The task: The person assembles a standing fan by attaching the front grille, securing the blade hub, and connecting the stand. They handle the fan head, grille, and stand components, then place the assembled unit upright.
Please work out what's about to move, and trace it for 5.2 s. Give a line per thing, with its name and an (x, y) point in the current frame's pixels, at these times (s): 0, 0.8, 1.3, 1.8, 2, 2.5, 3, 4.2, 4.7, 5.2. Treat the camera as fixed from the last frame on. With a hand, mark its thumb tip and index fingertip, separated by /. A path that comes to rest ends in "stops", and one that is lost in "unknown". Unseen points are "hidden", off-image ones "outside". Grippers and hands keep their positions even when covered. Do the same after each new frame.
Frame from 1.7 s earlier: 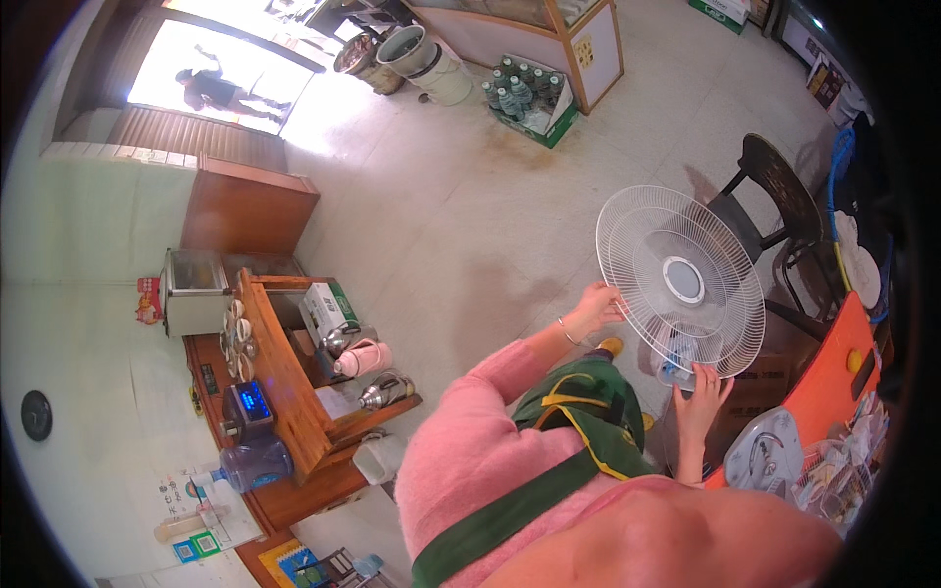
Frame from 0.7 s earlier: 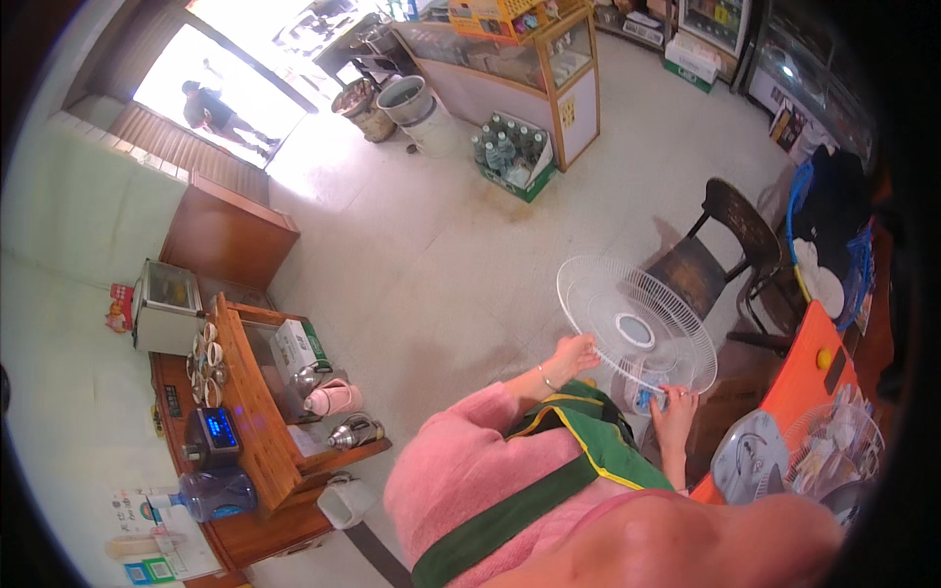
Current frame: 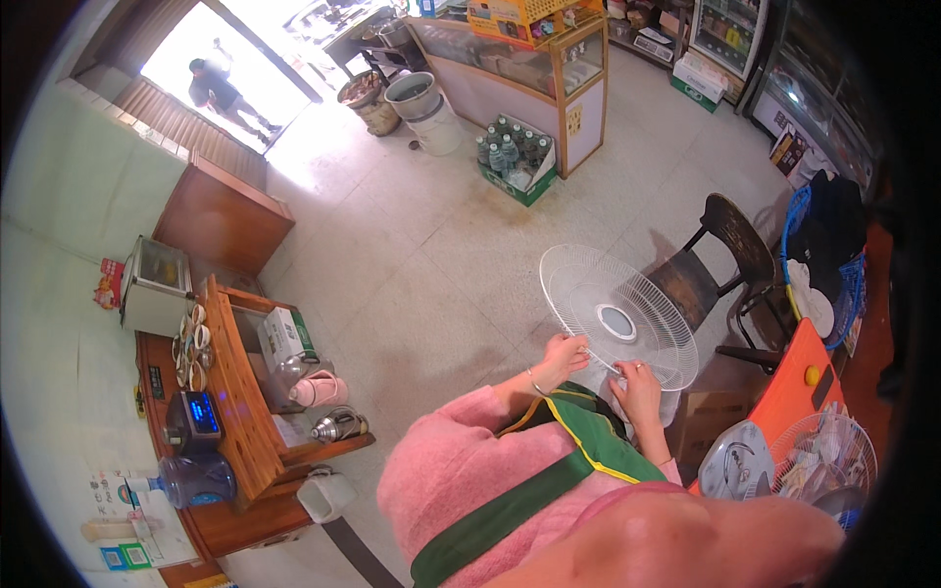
white wire front fan grille: (617, 319) (642, 359) (667, 323) (680, 292) (682, 290) (687, 275) (707, 320) (620, 569) (646, 562) (647, 566)
thin white plastic fan guard ring: hidden hidden hidden hidden hidden hidden outside outside (588, 582) outside
left hand: (585, 341)/(579, 342) (639, 336)/(641, 340) (585, 304)/(589, 305) (542, 222)/(561, 232) (550, 209)/(564, 221) (561, 194)/(567, 204) (592, 200)/(607, 208) (675, 508)/(671, 499) (671, 521)/(658, 514) (667, 527)/(652, 521)
right hand: (613, 382)/(621, 368) (692, 376)/(680, 388) (745, 399)/(732, 404) (759, 407)/(747, 414) (758, 394)/(742, 409) (763, 373)/(750, 379) (735, 450)/(718, 437) outside outside outside

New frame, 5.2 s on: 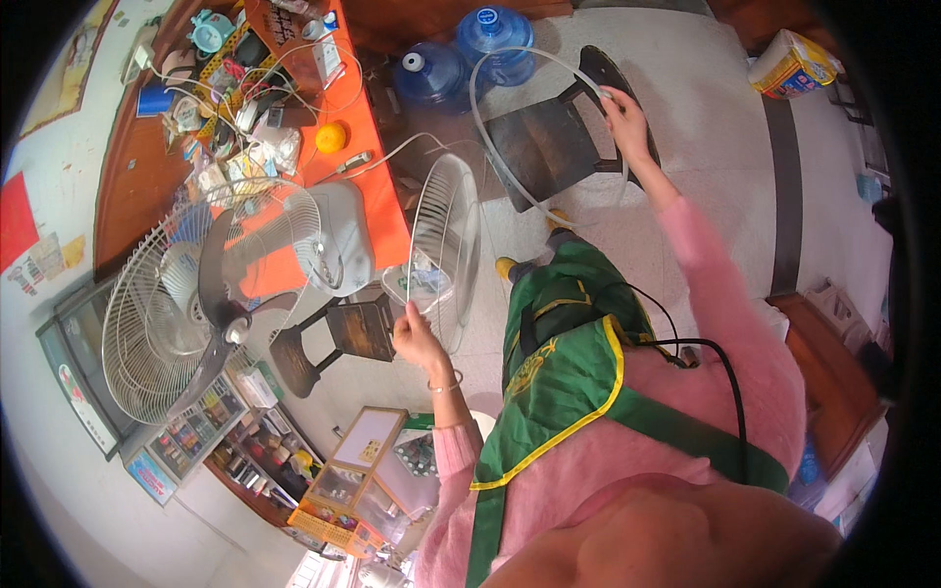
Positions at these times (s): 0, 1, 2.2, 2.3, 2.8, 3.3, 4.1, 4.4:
white wire front fan grille: (444, 253) (522, 170) (604, 106) (603, 106) (611, 106) (617, 101) stops
thin white plastic fan guard ring: (548, 137) (746, 313) (757, 337) (756, 338) (734, 369) (514, 387) (445, 501) (424, 516)
left hand: (408, 303)/(424, 319) (604, 175)/(580, 171) (685, 132)/(690, 121) (686, 131)/(690, 122) (694, 147)/(697, 129) (547, 343)/(540, 288) (444, 432)/(412, 416) (437, 443)/(410, 425)
right hand: (600, 95)/(598, 86) (819, 387)/(828, 363) (796, 445)/(807, 429) (796, 445)/(806, 430) (790, 452)/(800, 420) (616, 344)/(598, 318) (478, 430)/(448, 426) (455, 461)/(445, 458)

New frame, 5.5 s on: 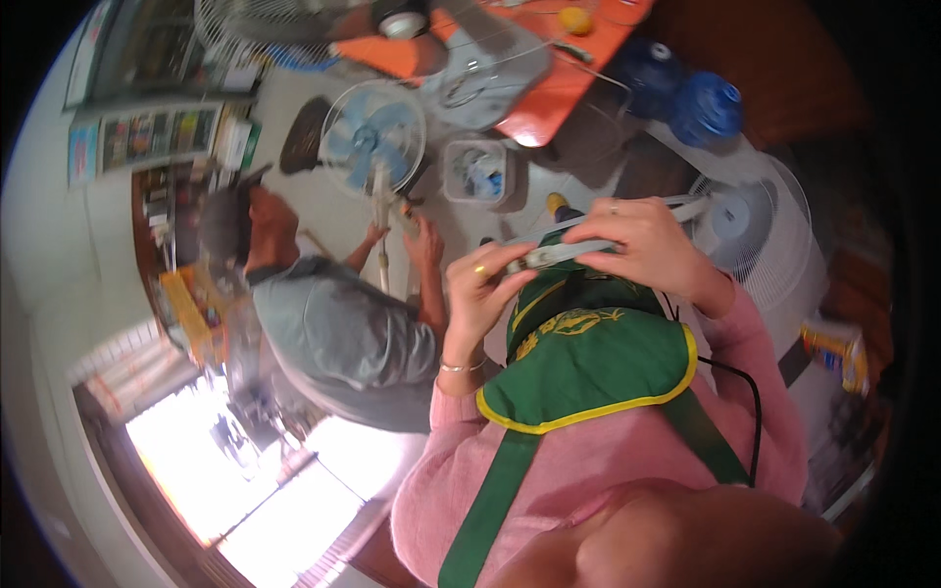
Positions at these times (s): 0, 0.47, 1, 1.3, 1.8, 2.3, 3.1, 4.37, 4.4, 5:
thin white plastic fan guard ring: (595, 235) (512, 213) (480, 169) (469, 160) (476, 142) (520, 166) (572, 165) (576, 178) (576, 174) (547, 180)
screwdriver with dark and white handle: (570, 51) (570, 51) (578, 53) (577, 50) (636, 75) (648, 74) (665, 83) (649, 105) (648, 99) (637, 135)
left hand: (537, 274)/(529, 246) (519, 236)/(510, 214) (488, 204)/(479, 187) (477, 190)/(468, 176) (483, 171)/(468, 155) (506, 174)/(491, 159) (513, 196)/(505, 166) (520, 199)/(514, 166) (522, 197)/(515, 165) (551, 190)/(545, 154)
right hand: (590, 260)/(572, 235) (602, 60)/(608, 53) (583, 54)/(587, 45) (580, 53)/(583, 43) (658, 98)/(656, 83) (686, 109)/(676, 81) (695, 143)/(674, 106) (682, 163)/(648, 130) (684, 161)/(650, 129) (690, 149)/(667, 141)

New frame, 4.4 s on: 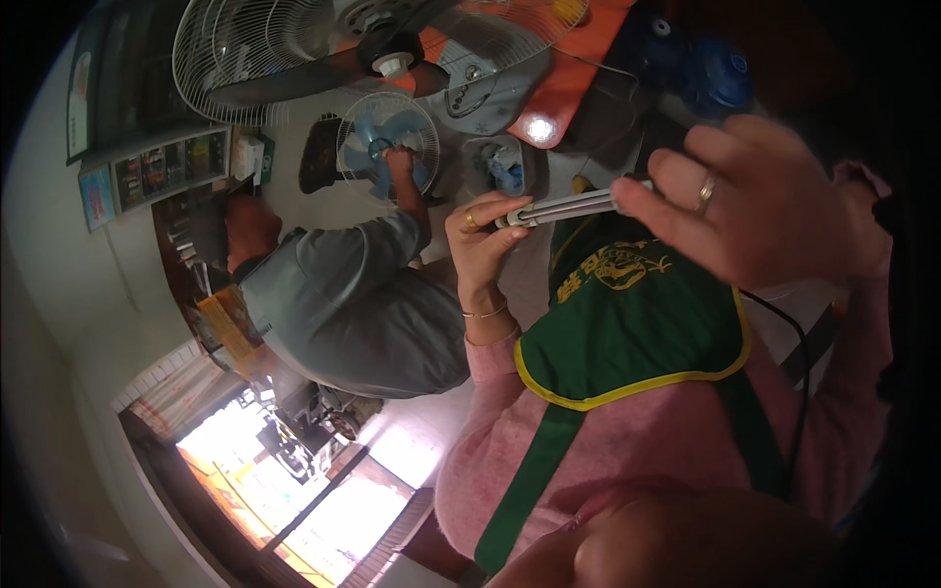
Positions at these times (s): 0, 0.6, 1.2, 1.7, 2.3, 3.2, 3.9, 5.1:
thin white plastic fan guard ring: (584, 203) (554, 217) (529, 240) (539, 247) (547, 242) (553, 251) (563, 244) (581, 228)
screwdriver with dark and white handle: (635, 193) (667, 175) (668, 193) (684, 223) (688, 214) (693, 232) (692, 237) (687, 214)
left hand: (533, 232)/(523, 199) (560, 226)/(550, 192) (552, 246)/(540, 208) (563, 257)/(557, 221) (555, 257)/(537, 222) (567, 266)/(560, 237) (567, 265)/(556, 232) (548, 255)/(534, 233)
right hand: (684, 207)/(648, 182) (695, 176)/(672, 164) (707, 195)/(685, 159) (717, 240)/(704, 198) (720, 232)/(704, 191) (717, 239)/(703, 213) (731, 268)/(704, 226) (740, 200)/(700, 191)

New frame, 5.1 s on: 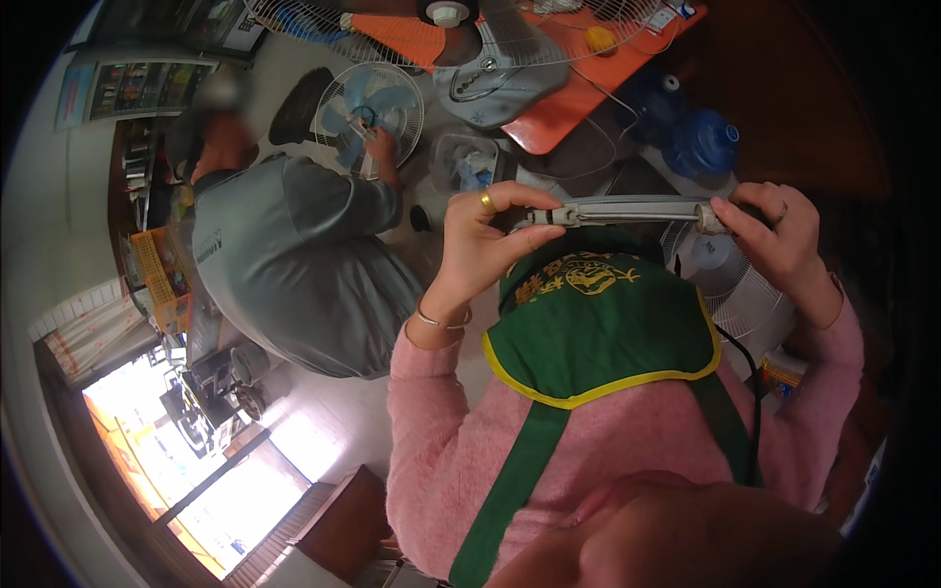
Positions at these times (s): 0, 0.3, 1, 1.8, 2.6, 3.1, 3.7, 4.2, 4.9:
thin white plastic fan guard ring: (595, 210) (600, 234) (617, 219) (620, 244) (616, 246) (588, 218) (531, 179) (507, 182) (501, 178)
screwdriver with dark and white handle: (698, 218) (699, 223) (678, 171) (632, 191) (630, 191) (637, 168) (580, 154) (608, 198) (598, 213)
left hand: (555, 230)/(549, 204) (541, 244)/(528, 210) (574, 234)/(569, 206) (613, 258)/(613, 232) (625, 263)/(618, 217) (604, 250)/(574, 238) (527, 190)/(542, 161) (501, 184)/(509, 154) (489, 190)/(521, 180)
right hand: (739, 220)/(717, 198) (738, 223)/(719, 200) (680, 214)/(676, 180) (649, 260)/(635, 218) (635, 263)/(626, 223) (631, 240)/(630, 200) (553, 200)/(564, 162) (578, 227)/(580, 194) (566, 235)/(573, 214)

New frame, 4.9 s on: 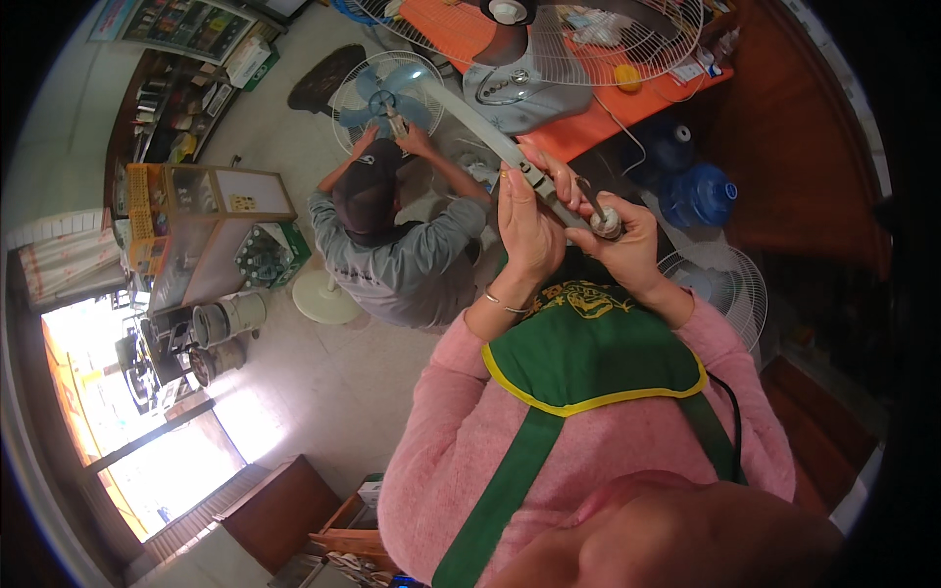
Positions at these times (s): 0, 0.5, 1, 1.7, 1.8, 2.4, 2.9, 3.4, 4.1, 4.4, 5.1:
thin white plastic fan guard ring: (518, 162) (497, 150) (482, 125) (451, 175) (445, 181) (462, 178) (499, 170) (499, 178) (502, 192) (510, 192) (516, 192)
screwdriver with dark and white handle: (603, 218) (591, 191) (581, 156) (537, 160) (536, 177) (568, 201) (567, 147) (570, 156) (573, 168) (580, 171) (592, 177)
left hand: (507, 166)/(539, 165) (490, 160)/(531, 165) (465, 131)/(515, 143) (462, 166)/(510, 160) (471, 174)/(517, 165) (504, 187)/(549, 198) (521, 183)/(555, 207) (530, 193)/(562, 220) (543, 199)/(571, 225) (557, 197)/(583, 225) (564, 201)/(596, 220)
right hand: (568, 232)/(578, 215) (557, 223)/(561, 200) (529, 189)/(552, 167) (516, 191)/(505, 157) (522, 200)/(508, 166) (555, 215)/(546, 182) (547, 182)/(533, 171) (558, 194)/(549, 186) (574, 206)/(568, 194) (578, 204)/(576, 187) (591, 209)/(584, 186)

